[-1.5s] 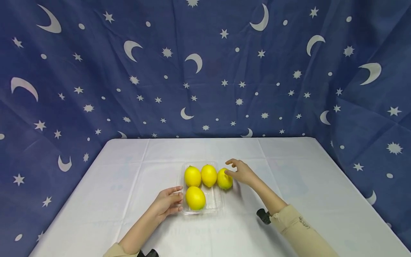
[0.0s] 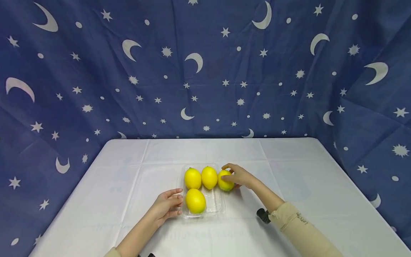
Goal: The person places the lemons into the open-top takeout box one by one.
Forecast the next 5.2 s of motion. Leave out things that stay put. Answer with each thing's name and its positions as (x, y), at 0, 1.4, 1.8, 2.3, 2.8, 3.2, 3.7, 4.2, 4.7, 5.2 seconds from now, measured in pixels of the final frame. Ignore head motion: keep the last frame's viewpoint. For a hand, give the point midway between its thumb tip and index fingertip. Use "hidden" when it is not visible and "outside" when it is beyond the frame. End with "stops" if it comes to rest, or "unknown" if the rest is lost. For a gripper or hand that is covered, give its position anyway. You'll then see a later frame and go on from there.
yellow lemon: (225, 181) (230, 177) (231, 176) (226, 179) (220, 186) (217, 189) (215, 197) stops
right hand: (221, 173) (227, 170) (229, 168) (222, 171) (216, 178) (212, 183) (210, 191) (211, 194) stops

